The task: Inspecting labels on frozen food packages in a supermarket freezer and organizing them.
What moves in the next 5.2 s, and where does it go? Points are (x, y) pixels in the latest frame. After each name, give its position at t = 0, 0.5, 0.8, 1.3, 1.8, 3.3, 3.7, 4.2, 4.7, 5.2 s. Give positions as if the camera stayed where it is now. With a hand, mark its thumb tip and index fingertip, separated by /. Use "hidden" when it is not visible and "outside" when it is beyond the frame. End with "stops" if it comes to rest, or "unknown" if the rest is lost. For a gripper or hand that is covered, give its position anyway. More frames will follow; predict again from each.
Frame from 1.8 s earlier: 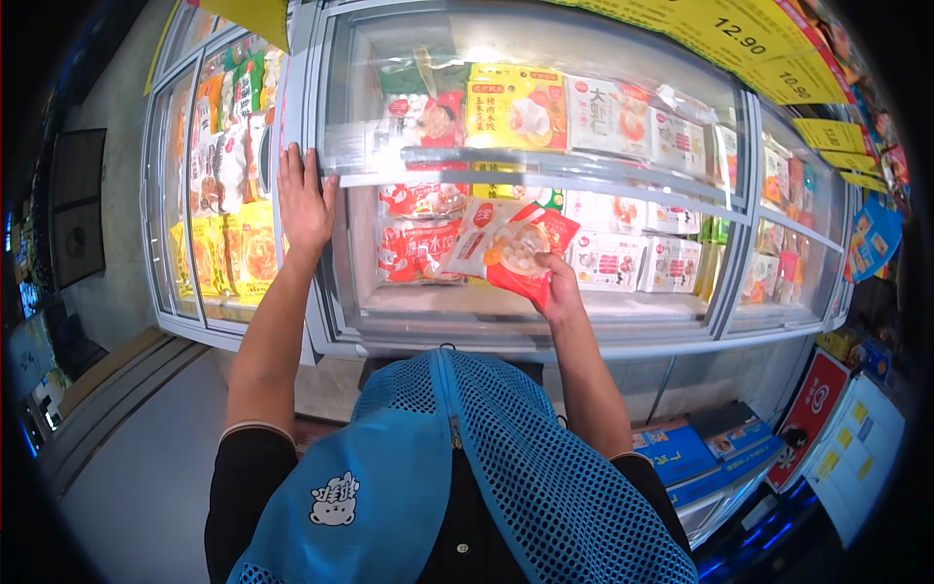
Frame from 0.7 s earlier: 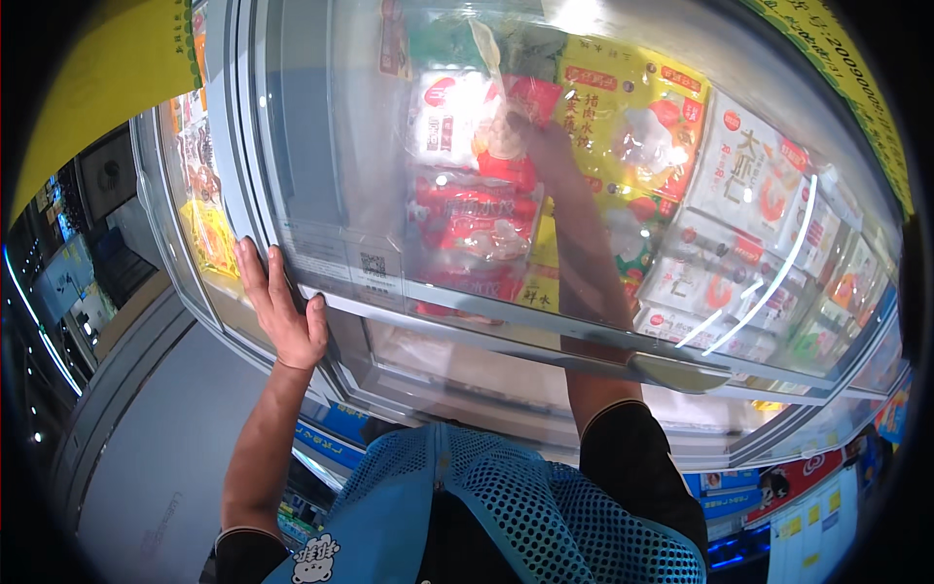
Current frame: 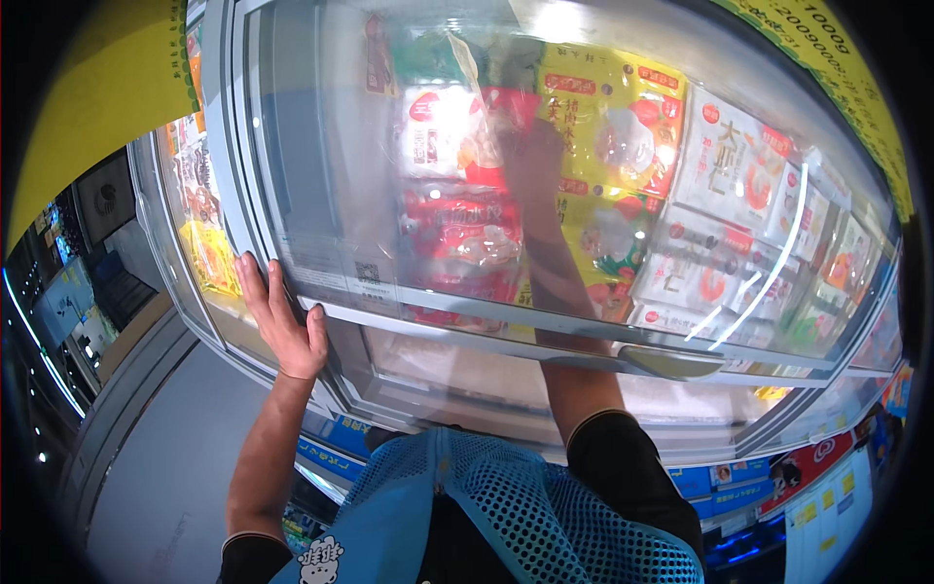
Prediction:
red soup dumpling bag: (461, 234) (461, 234) (461, 234) (461, 234) (461, 234) (446, 249) (464, 312) (515, 460) (493, 564) outside
right hand: (505, 134)/(531, 124) (488, 153)/(489, 136) (501, 160)/(505, 140) (516, 167)/(527, 147) (485, 144)/(493, 117) (463, 243)/(483, 213) (499, 327)/(511, 305) (540, 460)/(556, 429) (544, 549)/(560, 511) outside/(552, 569)

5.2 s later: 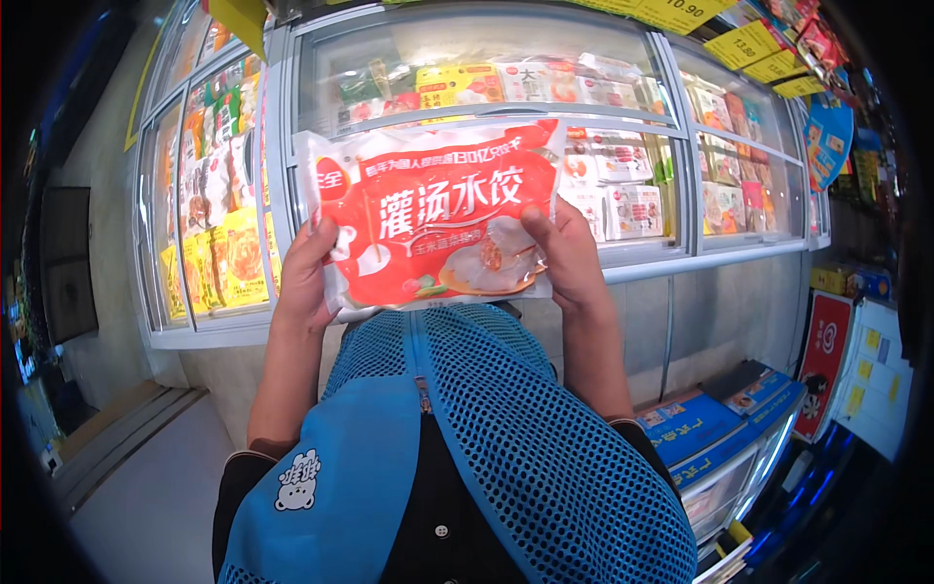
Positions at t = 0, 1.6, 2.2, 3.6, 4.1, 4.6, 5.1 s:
red soup dumpling bag: (433, 215) (449, 252) (458, 243) (466, 227) (461, 224) (455, 228) (441, 234)
left hand: (329, 215)/(360, 186) (357, 310)/(390, 238) (385, 340)/(391, 241) (361, 256)/(383, 231) (356, 248)/(373, 220) (346, 243)/(361, 223) (344, 232)/(361, 212)
right hand: (525, 206)/(505, 189) (555, 224)/(526, 207) (563, 214)/(533, 200) (565, 215)/(536, 192) (553, 219)/(533, 192) (535, 222)/(518, 198) (533, 222)/(514, 197)

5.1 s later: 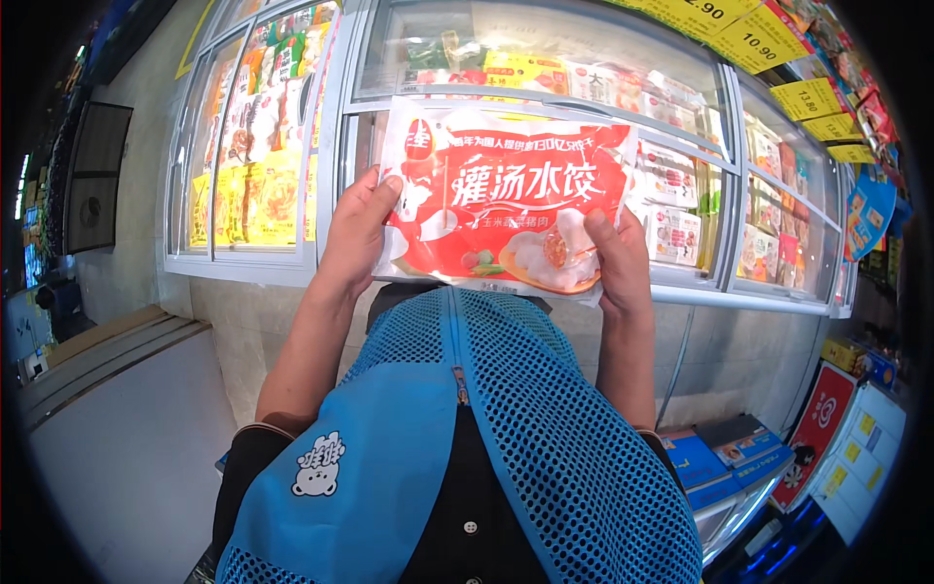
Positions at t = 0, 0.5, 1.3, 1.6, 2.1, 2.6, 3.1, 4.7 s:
red soup dumpling bag: (505, 199) (500, 201) (498, 209) (497, 213) (489, 216) (489, 221) (498, 227) (402, 198)
left hand: (399, 180)/(420, 166) (403, 163)/(423, 156) (398, 145)/(417, 143) (400, 151)/(415, 132) (394, 142)/(402, 124) (383, 131)/(397, 133) (375, 127)/(396, 124) (447, 100)/(461, 134)
right hand: (594, 211)/(576, 186) (582, 212)/(565, 187) (574, 217)/(557, 193) (565, 220)/(550, 197) (563, 220)/(544, 200) (561, 225)/(538, 203) (568, 228)/(551, 202) (361, 292)/(360, 224)

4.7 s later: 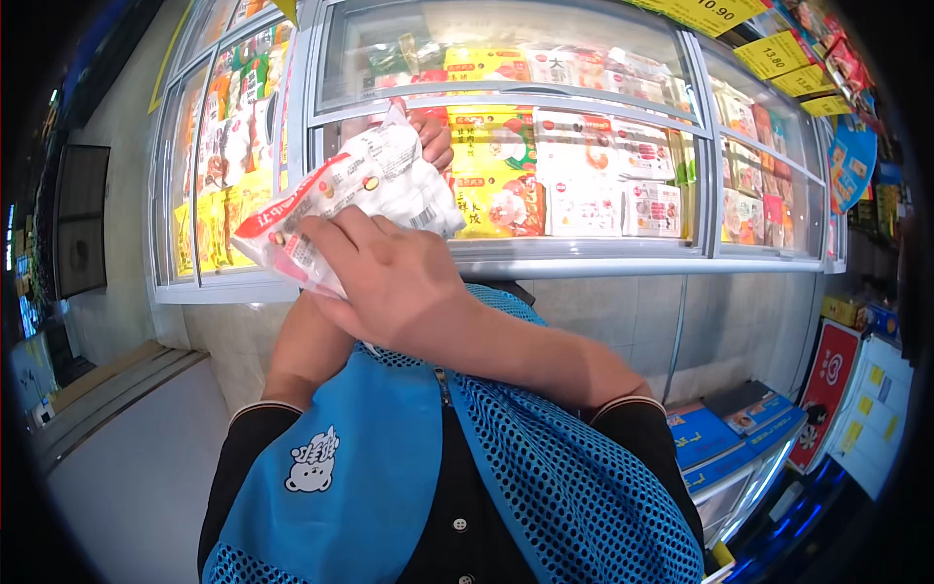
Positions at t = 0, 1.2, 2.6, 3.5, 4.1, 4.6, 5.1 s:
red soup dumpling bag: (358, 201) (359, 230) (412, 242) (415, 247) (408, 240) (413, 233) (419, 229)
left hand: (395, 102)/(412, 132) (427, 104)/(434, 104) (368, 207)/(424, 196) (368, 213)/(425, 197) (361, 213)/(414, 196) (362, 210)/(408, 198) unknown
right hand: (325, 295)/(314, 230) (445, 208)/(423, 190) (511, 206)/(490, 185) (523, 209)/(493, 189) (515, 201)/(487, 183) (514, 199)/(485, 184) (522, 192)/(494, 178)

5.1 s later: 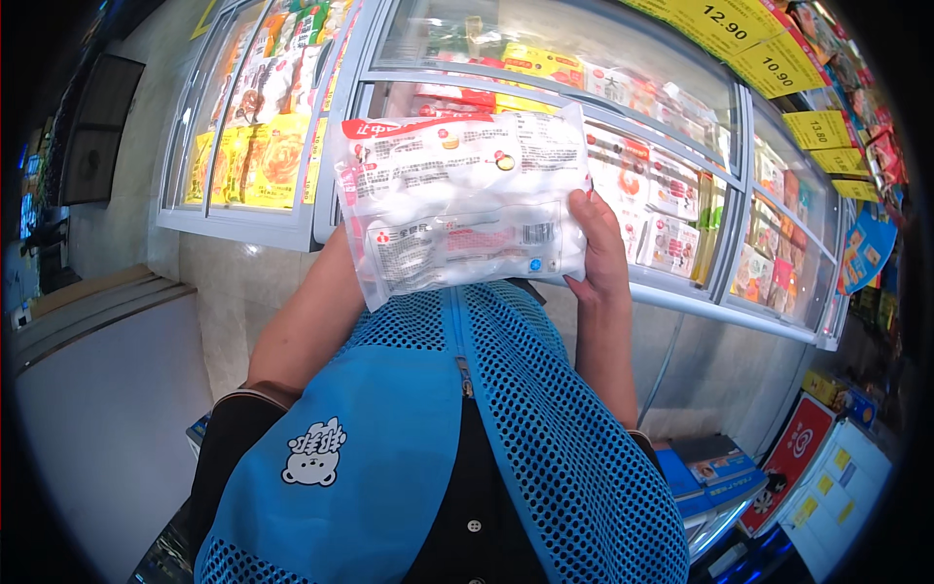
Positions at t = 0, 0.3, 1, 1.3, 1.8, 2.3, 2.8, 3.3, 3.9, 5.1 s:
red soup dumpling bag: (463, 201) (461, 202) (459, 204) (451, 202) (445, 205) (452, 199) (466, 182) (435, 145) (431, 138) (480, 161)
right hand: (576, 191)/(548, 171) (575, 191)/(545, 172) (599, 187)/(550, 175) (584, 185)/(541, 175) (575, 184)/(548, 182) (577, 183)/(556, 173) (594, 169)/(586, 155) (468, 214)/(515, 140) (459, 214)/(484, 154) (551, 213)/(545, 195)

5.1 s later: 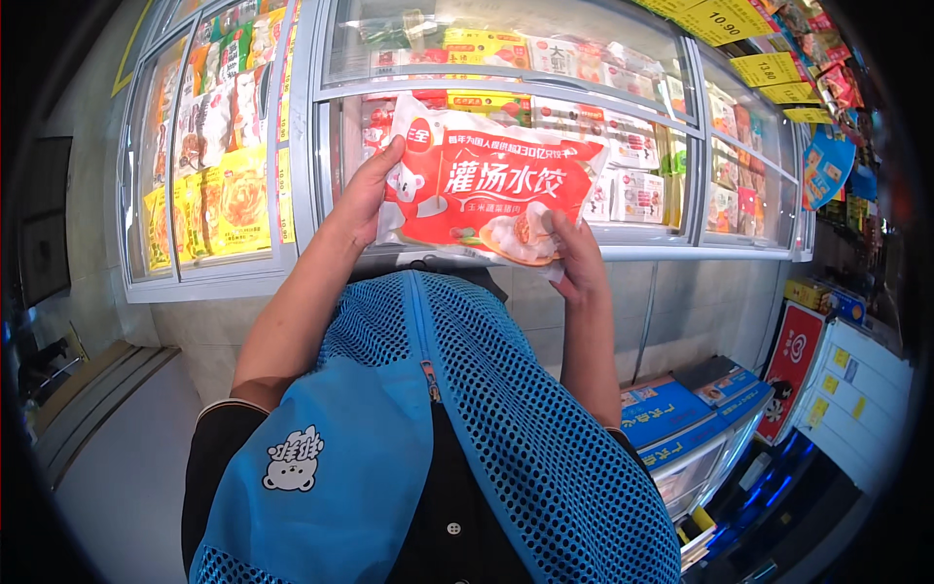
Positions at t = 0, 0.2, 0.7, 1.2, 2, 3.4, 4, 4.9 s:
red soup dumpling bag: (492, 182) (482, 186) (498, 196) (498, 158) (399, 121) (400, 141) (406, 122) (406, 122)
left hand: (401, 137)/(429, 144) (397, 144)/(427, 150) (377, 178)/(388, 187) (348, 151)/(343, 151) (341, 163)/(340, 158) (340, 163)/(339, 156) (340, 160)/(338, 156) (345, 151)/(340, 149)
right hand: (553, 212)/(537, 190) (535, 209)/(525, 189) (534, 208)/(526, 195) (527, 181)/(521, 175) (420, 121)/(417, 117) (439, 155)/(447, 149) (457, 183)/(461, 181) (520, 218)/(521, 216)

